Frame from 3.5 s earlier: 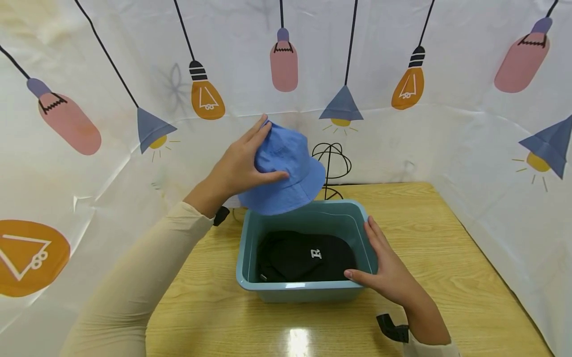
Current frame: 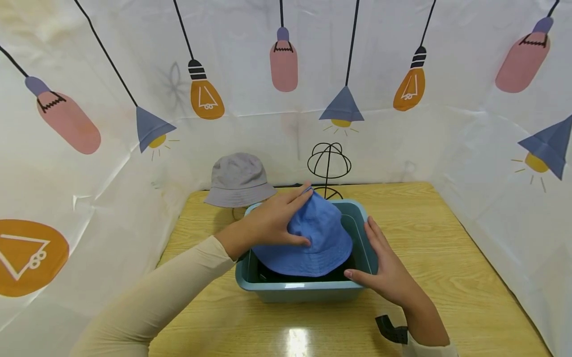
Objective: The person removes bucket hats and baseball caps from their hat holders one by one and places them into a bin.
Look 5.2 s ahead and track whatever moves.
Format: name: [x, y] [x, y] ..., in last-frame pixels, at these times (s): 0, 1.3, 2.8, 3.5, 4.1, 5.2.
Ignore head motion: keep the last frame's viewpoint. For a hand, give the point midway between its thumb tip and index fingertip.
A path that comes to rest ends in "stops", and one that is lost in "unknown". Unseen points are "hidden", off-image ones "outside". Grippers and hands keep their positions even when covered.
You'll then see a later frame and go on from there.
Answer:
blue bucket hat: [308, 238] [309, 255] stops
left hand: [313, 218] [326, 248] [330, 271] [330, 264] [312, 260] [315, 269]

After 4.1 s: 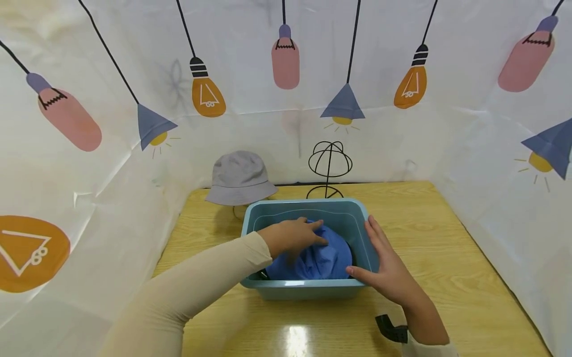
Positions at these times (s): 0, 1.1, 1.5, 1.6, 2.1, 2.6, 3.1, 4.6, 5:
left hand: [313, 258] [315, 267] [315, 268] [315, 266] [322, 276] [319, 280] [324, 274] [277, 183] [269, 168]

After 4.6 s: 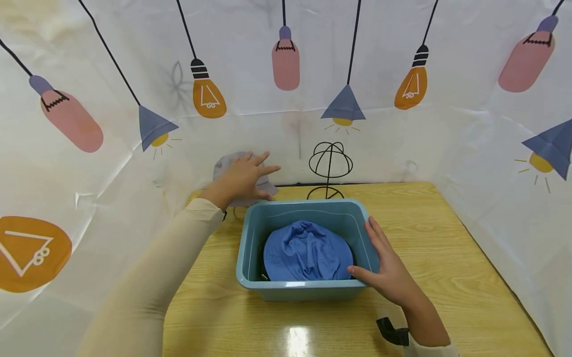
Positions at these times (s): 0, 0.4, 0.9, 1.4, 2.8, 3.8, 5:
gray bucket hat: [241, 178] [241, 178] [241, 178] [247, 179] [242, 149] [216, 157] [199, 158]
left hand: [277, 183] [269, 168] [256, 158] [251, 163] [236, 126] [200, 131] [177, 133]

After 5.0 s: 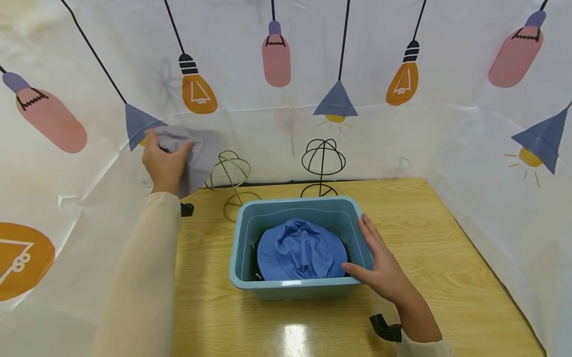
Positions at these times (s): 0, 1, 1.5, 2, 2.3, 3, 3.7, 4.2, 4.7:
gray bucket hat: [188, 158] [188, 158] [220, 155] [235, 156] [245, 148] [266, 163] [293, 199] [300, 220] [300, 227]
left hand: [165, 132] [165, 129] [208, 125] [230, 128] [236, 120] [261, 134] [288, 170] [299, 191] [307, 206]

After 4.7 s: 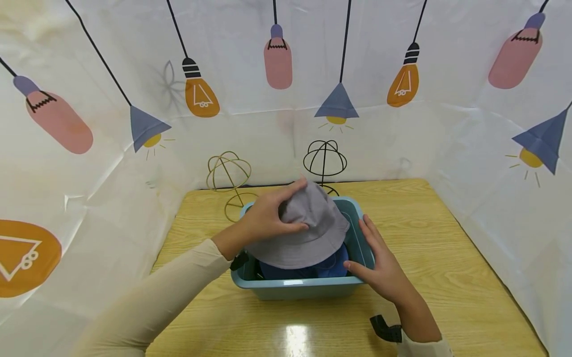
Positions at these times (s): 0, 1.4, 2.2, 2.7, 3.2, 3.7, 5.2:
gray bucket hat: [301, 227] [312, 248] [308, 250] [311, 249] [310, 249] stops
left hand: [308, 206] [319, 269] [322, 259] [323, 268] [326, 264] [333, 256] [309, 250]

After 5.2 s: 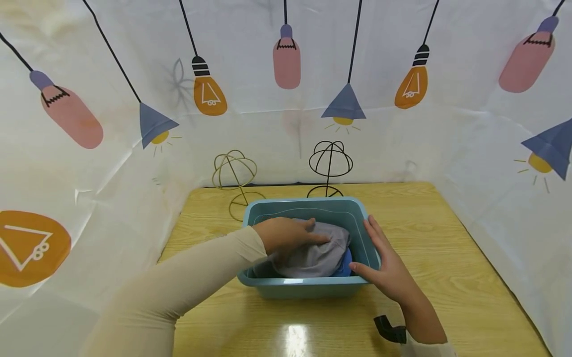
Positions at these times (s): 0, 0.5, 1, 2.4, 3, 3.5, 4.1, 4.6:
left hand: [314, 250] [324, 242] [323, 248] [330, 258] [334, 259] [339, 248] [300, 239] [279, 240]

